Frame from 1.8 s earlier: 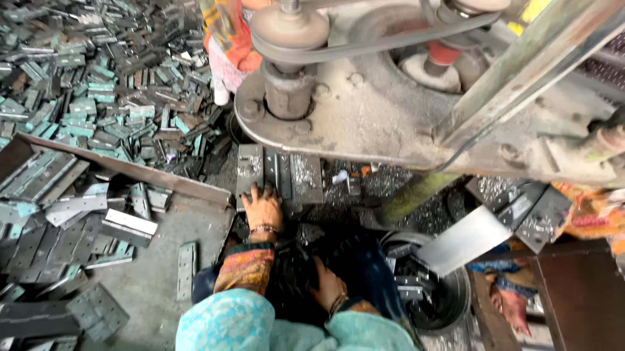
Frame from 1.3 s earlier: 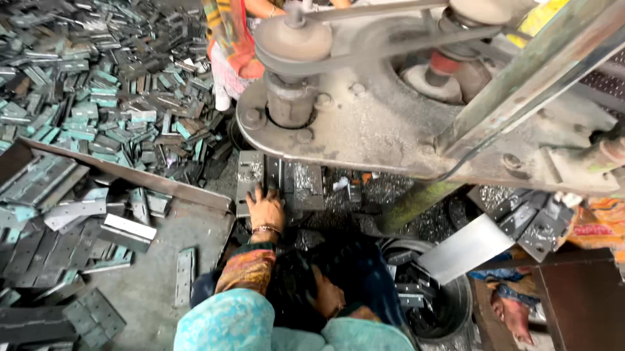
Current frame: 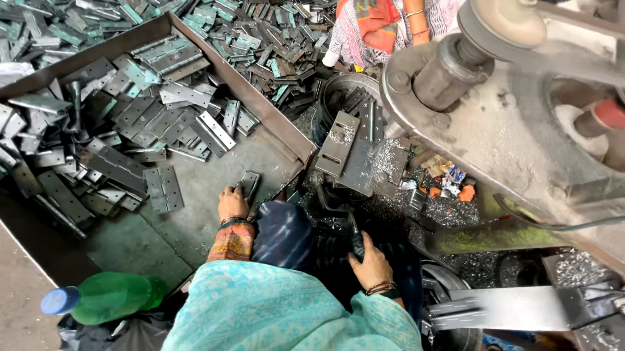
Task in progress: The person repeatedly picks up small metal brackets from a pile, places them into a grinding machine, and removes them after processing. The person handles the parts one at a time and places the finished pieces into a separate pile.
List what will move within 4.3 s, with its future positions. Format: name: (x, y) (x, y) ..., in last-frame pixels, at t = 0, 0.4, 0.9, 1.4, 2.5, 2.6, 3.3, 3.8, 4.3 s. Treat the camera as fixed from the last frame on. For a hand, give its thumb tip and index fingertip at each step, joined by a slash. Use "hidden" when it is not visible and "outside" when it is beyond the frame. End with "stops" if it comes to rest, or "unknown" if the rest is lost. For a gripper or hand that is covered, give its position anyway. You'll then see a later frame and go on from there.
grey folded metal hinge: (248, 185) (248, 188) (226, 190) (310, 159) (368, 145) (366, 147) (374, 140) (368, 143) (368, 145)
machine lever with black grip: (357, 244) (360, 246) (360, 248) (355, 240) (346, 248) (346, 250) (351, 239) (345, 246) (346, 241)
left hand: (244, 199)/(239, 189) (242, 198)/(239, 191) (217, 195)/(209, 178) (294, 156)/(292, 134) (352, 169)/(352, 163) (352, 170)/(352, 163) (356, 162)/(352, 161) (351, 170)/(347, 168) (352, 161)/(351, 161)

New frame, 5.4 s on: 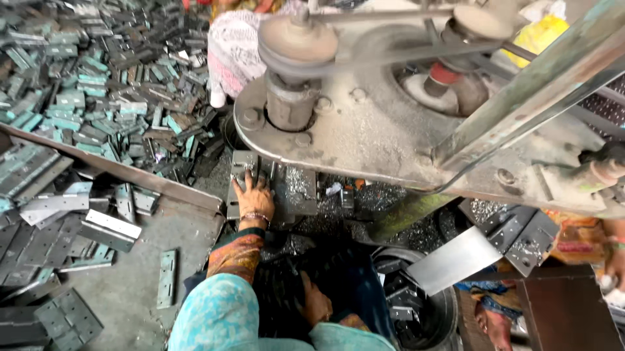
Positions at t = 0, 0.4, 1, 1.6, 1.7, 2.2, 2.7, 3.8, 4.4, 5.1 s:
grey folded metal hinge: (271, 176) (274, 188) (273, 215) (281, 212) (283, 209) (277, 191) (277, 189) (278, 180) stops
machine lever with black grip: (298, 286) (300, 274) (305, 269) (305, 277) (305, 278) (304, 284) (305, 283) (303, 286) stops
left hand: (270, 192)/(266, 183) (275, 217)/(269, 213) (269, 229)/(269, 216) (263, 215)/(257, 193) (274, 227)/(268, 205) (271, 223)/(270, 215) (274, 219)/(273, 209) (275, 199)/(273, 198) (273, 210)/(271, 199) (276, 202)/(269, 188)
right hand: (295, 301)/(305, 270) (298, 293)/(306, 258) (297, 274)/(310, 252) (304, 237)/(302, 221) (299, 237)/(292, 219) (301, 301)/(311, 268) (303, 299)/(311, 266) (302, 298)/(309, 263) (301, 300)/(309, 267) (299, 305)/(307, 271)

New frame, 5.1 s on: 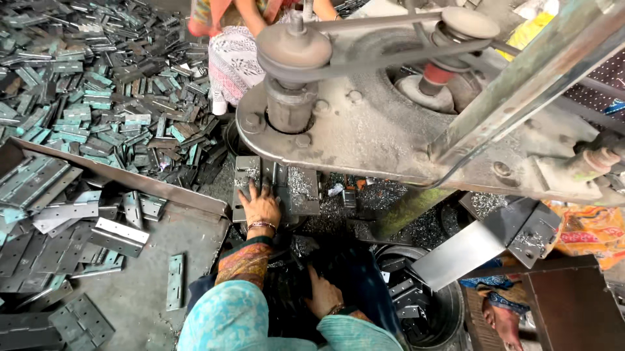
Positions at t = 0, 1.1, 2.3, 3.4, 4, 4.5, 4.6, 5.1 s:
teal folded metal hinge: (175, 282) (170, 282) (268, 183) (268, 179) (265, 173) (272, 171) stops
machine lever with black grip: (306, 281) (309, 275) (299, 269) (301, 272) (297, 270) (302, 270) (300, 267) (302, 277)
left hand: (277, 197)/(270, 183) (185, 294)/(164, 281) (267, 232)/(270, 218) (267, 211)/(268, 205) (268, 191)/(265, 188) (271, 197)/(269, 189) (273, 188)/(267, 181) (274, 183)/(266, 175)
right hand: (305, 297)/(311, 263) (307, 291)/(310, 261) (296, 285)/(303, 252) (301, 288)/(307, 254) (298, 289)/(302, 256) (301, 282)/(307, 250) (301, 286)/(307, 255) (300, 289)/(307, 258)

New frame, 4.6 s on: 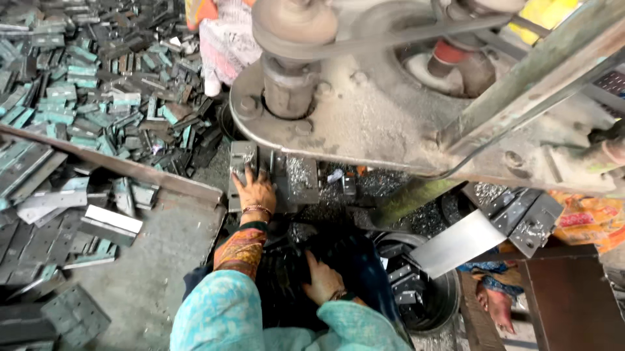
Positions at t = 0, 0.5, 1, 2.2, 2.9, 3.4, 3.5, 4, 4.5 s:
teal folded metal hinge: (271, 167) (272, 165) (279, 200) (287, 201) (280, 190) (276, 177) (278, 179) (273, 169) (271, 174)
machine lever with black grip: (304, 268) (305, 277) (303, 270) hidden (311, 285) (308, 280) (311, 281) (307, 278) (304, 279)
left hand: (274, 186)/(267, 178) (276, 181)/(267, 171) (273, 224)/(270, 213) (279, 219)/(271, 200) (274, 216)/(273, 209) (272, 204)/(271, 197) (273, 203)/(272, 193) (271, 191)/(273, 183) (273, 194)/(268, 183)
right hand: (305, 288)/(311, 255) (303, 290)/(311, 258) (302, 286)/(308, 252) (299, 226)/(297, 210) (307, 296)/(315, 264) (306, 296)/(313, 262) stops

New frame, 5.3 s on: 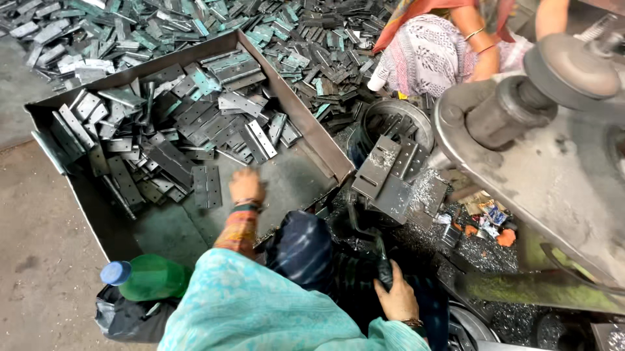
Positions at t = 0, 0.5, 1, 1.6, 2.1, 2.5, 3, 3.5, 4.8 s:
grey metal hinge with holes: (206, 186) (207, 185) (360, 167) (399, 177) (402, 181) (406, 171) (401, 176) (400, 174) (394, 174)
machine lever with black grip: (385, 273) (377, 274) (376, 267) (379, 272) (377, 275) (384, 260) (372, 275) (375, 268) (365, 277)
left hand: (266, 184)/(257, 172) (211, 190)/(184, 187) (343, 172)/(350, 159) (374, 209)/(399, 202) (383, 194)/(384, 185) (381, 199)/(381, 193) (386, 189)/(385, 185) (383, 199)/(380, 195) (387, 188)/(382, 188)
right hand: (374, 280)/(392, 258) (368, 282)/(385, 258) (366, 277)/(385, 254) (370, 283)/(390, 259) (369, 283)/(391, 259) (373, 274)/(396, 252) (363, 285)/(387, 263) (368, 277)/(389, 256) (357, 289)/(378, 266)

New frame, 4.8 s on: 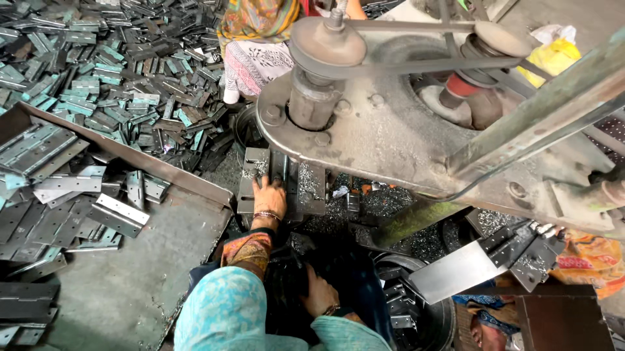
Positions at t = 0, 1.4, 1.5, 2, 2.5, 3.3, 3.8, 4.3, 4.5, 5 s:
grey metal hinge with holes: (283, 173) (284, 167) (285, 178) (294, 195) (312, 200) (292, 184) (293, 177) (292, 180) (293, 173) (292, 167)
machine lever with black grip: (303, 279) (304, 270) (305, 269) (306, 271) (307, 273) (309, 276) (310, 267) (312, 278) (309, 273) (309, 266)
left hand: (283, 188)/(280, 190) (285, 198)/(276, 194) (282, 212)/(276, 209) (281, 218)/(282, 208) (286, 195)/(284, 185) (285, 216)/(285, 200) (285, 209)/(284, 198) (287, 194)/(286, 186) stops
right hand: (300, 295)/(310, 262) (303, 285)/(311, 251) (302, 286)/(311, 253) (301, 282)/(314, 255) (325, 211)/(329, 204) (307, 292)/(317, 260) (309, 288)/(318, 255) (310, 287)/(319, 254) (307, 285)/(316, 253) (306, 283)/(316, 250)

